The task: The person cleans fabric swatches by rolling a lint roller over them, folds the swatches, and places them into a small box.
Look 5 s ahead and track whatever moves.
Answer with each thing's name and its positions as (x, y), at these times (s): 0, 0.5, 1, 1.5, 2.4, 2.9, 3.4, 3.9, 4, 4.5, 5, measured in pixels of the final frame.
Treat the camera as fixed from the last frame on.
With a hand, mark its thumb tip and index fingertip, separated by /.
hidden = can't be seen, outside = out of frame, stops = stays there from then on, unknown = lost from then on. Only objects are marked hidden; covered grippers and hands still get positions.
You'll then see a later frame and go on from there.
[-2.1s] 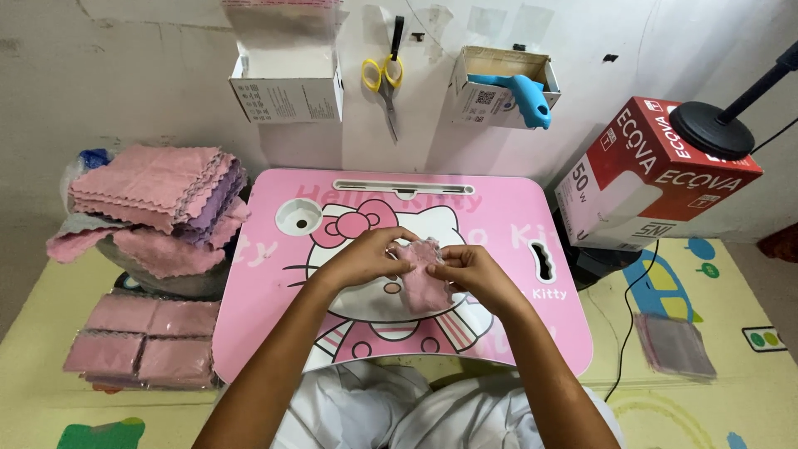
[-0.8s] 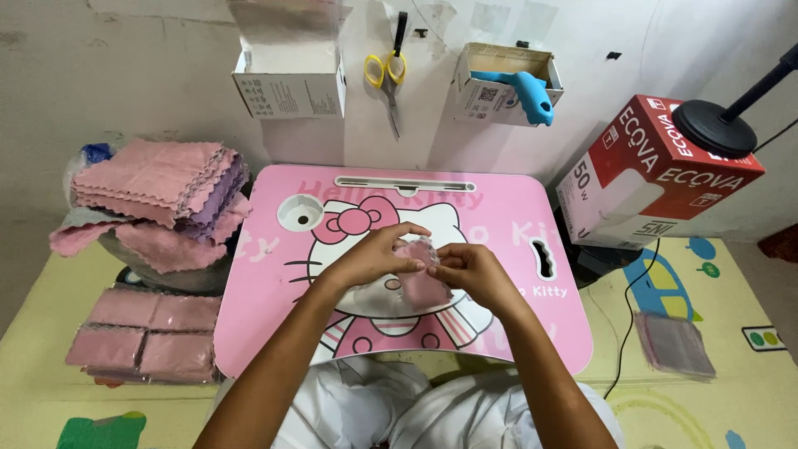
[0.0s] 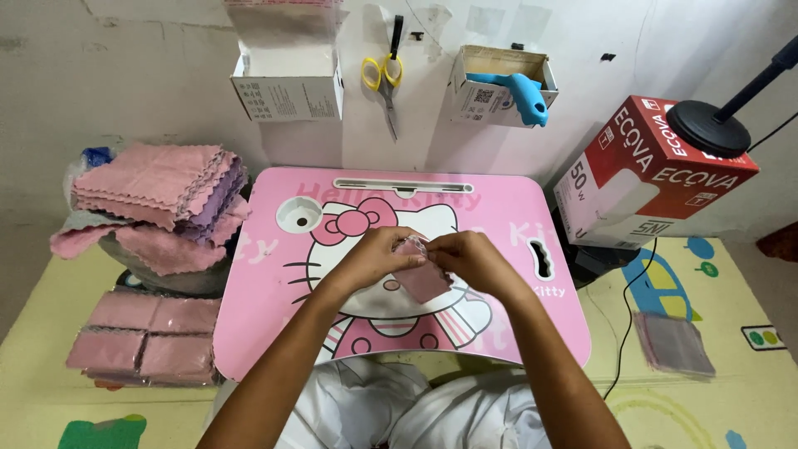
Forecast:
folded pink cloth in clear plastic sleeve: (421, 271) (430, 244) (431, 238) (435, 237) (438, 227) (445, 236) (440, 228) (438, 250) (438, 245) (420, 250) (422, 255)
left hand: (424, 263)/(429, 242) (425, 241)/(427, 219) (421, 231)/(419, 212) (409, 224)/(411, 217) (403, 210)/(408, 209) (425, 231)/(429, 200) (428, 216)/(429, 188) (431, 224)/(401, 161) (430, 230)/(394, 160) (416, 212)/(393, 163) (411, 229)/(403, 197)
right hand: (433, 261)/(421, 254) (450, 213)/(443, 201) (459, 224)/(456, 216) (458, 224)/(453, 216) (473, 214)/(470, 201) (472, 205)/(467, 197) (458, 224)/(464, 197) (459, 219)/(468, 192) (459, 218)/(467, 188) (453, 235)/(453, 210) (450, 232)/(449, 218)

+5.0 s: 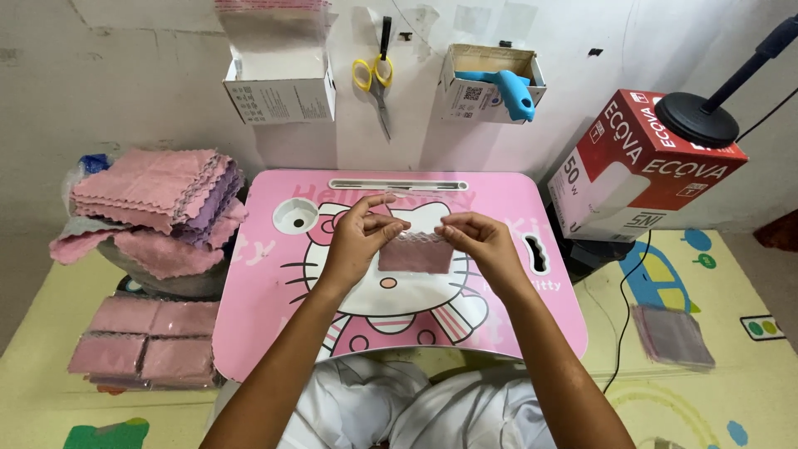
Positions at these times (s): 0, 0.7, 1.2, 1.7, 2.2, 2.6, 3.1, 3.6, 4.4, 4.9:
folded pink cloth in clear plastic sleeve: (415, 253) (417, 256) (416, 257) (416, 256) (417, 252) (426, 235) (417, 224) (413, 238) (161, 325) (165, 344)
left hand: (403, 227)/(395, 197) (393, 234)/(394, 226) (375, 225)/(387, 234) (398, 255)/(401, 212) (396, 254)/(387, 193) (430, 258)/(441, 243) (400, 228)/(400, 213) (393, 247)/(389, 232) (142, 344)/(129, 330) (153, 359)/(134, 350)
right hand: (442, 229)/(441, 216) (450, 231)/(445, 224) (456, 247)/(449, 244) (467, 229)/(450, 216) (446, 261)/(442, 230) (447, 247)/(445, 219) (455, 232)/(444, 222) (445, 248)/(444, 227) (197, 344)/(212, 301) (186, 356)/(210, 325)

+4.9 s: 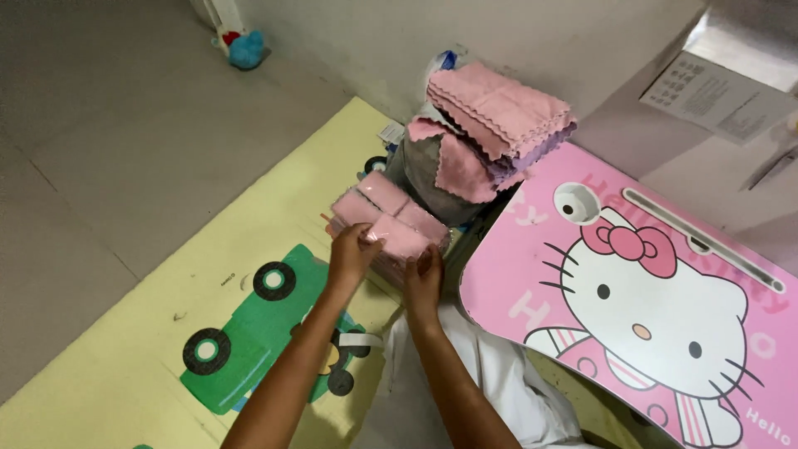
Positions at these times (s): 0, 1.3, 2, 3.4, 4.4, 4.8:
folded pink cloth in clear plastic sleeve: (399, 238) (429, 255) stops
pink and grey scalloped cloth swatch: (496, 106) (496, 106) (521, 90) (776, 371) (784, 365) (784, 365)
left hand: (385, 243)/(374, 226) (488, 170)/(489, 145) (521, 108)/(523, 105) (721, 282)/(737, 256) (694, 314)/(690, 284) (669, 305)/(677, 283)
right hand: (409, 259)/(431, 245) (503, 208)/(526, 173) (525, 126)/(540, 102) (797, 311)/outside outside outside

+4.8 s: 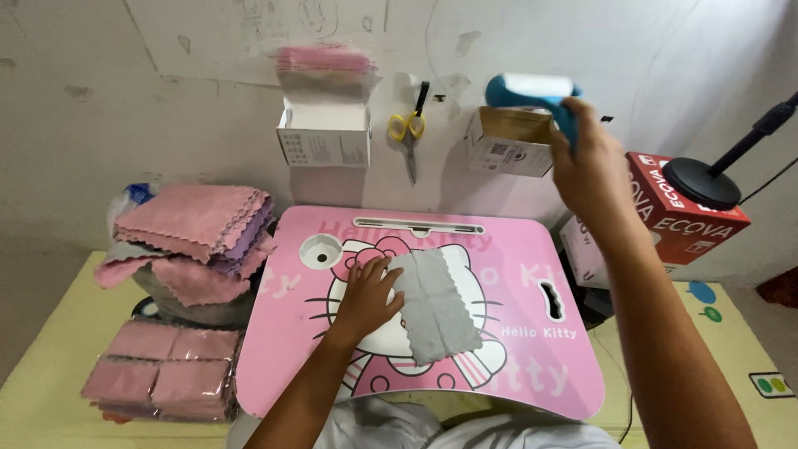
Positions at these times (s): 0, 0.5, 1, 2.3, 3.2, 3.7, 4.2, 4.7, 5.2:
blue lint roller: (542, 100) (445, 265) (432, 282) (445, 326) (403, 264) (433, 361) (424, 265) (445, 329) (434, 288)
left hand: (401, 292)/(401, 271) (382, 284)/(386, 248) (389, 280)/(389, 258) (392, 282)/(388, 263) (361, 266)/(367, 247) (393, 284)/(390, 262) (379, 272)/(380, 255) (398, 287)/(391, 261) (389, 279)/(382, 250)
right hand: (554, 137)/(564, 103) (463, 302)/(457, 271) (442, 318)/(440, 289) (456, 380)/(454, 342) (414, 308)/(407, 272) (457, 427)/(443, 381) (429, 298)/(429, 270) (456, 388)/(455, 343) (453, 338)/(442, 293)

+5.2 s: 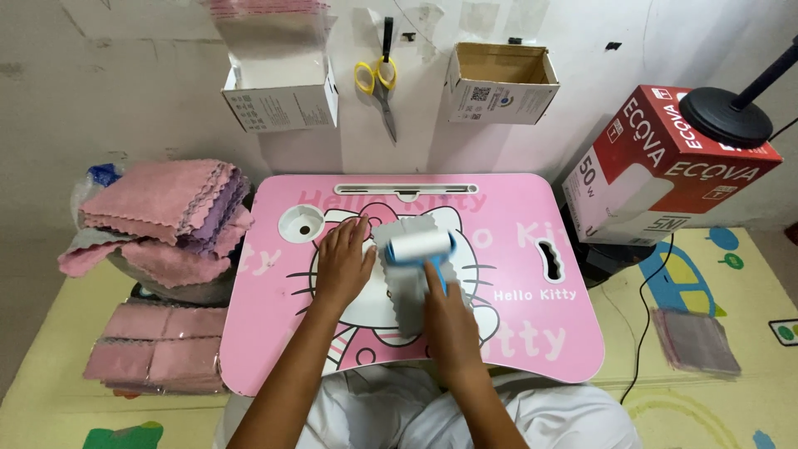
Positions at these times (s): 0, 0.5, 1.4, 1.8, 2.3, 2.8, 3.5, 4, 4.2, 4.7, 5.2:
pink and grey scalloped cloth swatch: (416, 273) (416, 273) (416, 273) (416, 273) (416, 273) (422, 274) (427, 264) (425, 250) (429, 258) (429, 271) (429, 267)
blue lint roller: (423, 254) (416, 212) (497, 43) (509, 74) (523, 92) stops
left hand: (374, 248)/(365, 217) (380, 252)/(371, 228) (381, 251)/(373, 229) (380, 252)/(372, 230) (380, 249)/(371, 228) (377, 250)/(368, 232) (390, 229)/(390, 211) (392, 207)/(396, 202) (399, 236)/(401, 230) (400, 296)/(397, 297) (403, 294)/(394, 283)
right hand: (441, 307)/(429, 261) (422, 251)/(423, 221) (513, 62)/(518, 36) (509, 87)/(511, 68) (609, 30)/(591, 56) (431, 233)/(428, 210) (430, 222)/(430, 207) (451, 210)/(451, 197) (462, 237)/(458, 230) (472, 292)/(466, 285) (454, 305)/(454, 299)

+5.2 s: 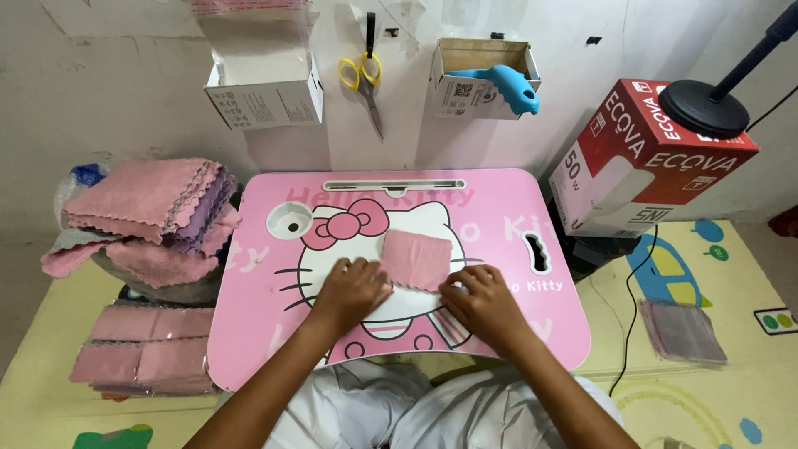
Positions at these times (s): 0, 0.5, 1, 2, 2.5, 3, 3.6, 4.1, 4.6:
pink and grey scalloped cloth swatch: (416, 261) (407, 248) (401, 253) stops
blue lint roller: (505, 85) (505, 85) (505, 85) (456, 110) (401, 230) (432, 275) (407, 227) (430, 278) (405, 225)
left hand: (391, 289)/(382, 278) (389, 267)/(376, 233) (370, 246)/(357, 219) (359, 243)/(354, 224) (354, 248)/(352, 221) (374, 255)/(376, 232) (362, 250)/(365, 228) (366, 252)/(373, 234) (359, 251)/(361, 222)
right hand: (442, 299)/(442, 293) (399, 295)/(392, 270) (479, 30)/(522, 13) (478, 158)/(475, 131) (416, 256)/(407, 236) (451, 315)/(441, 281) (414, 254)/(410, 230) (444, 318)/(436, 285) (413, 252)/(407, 228)

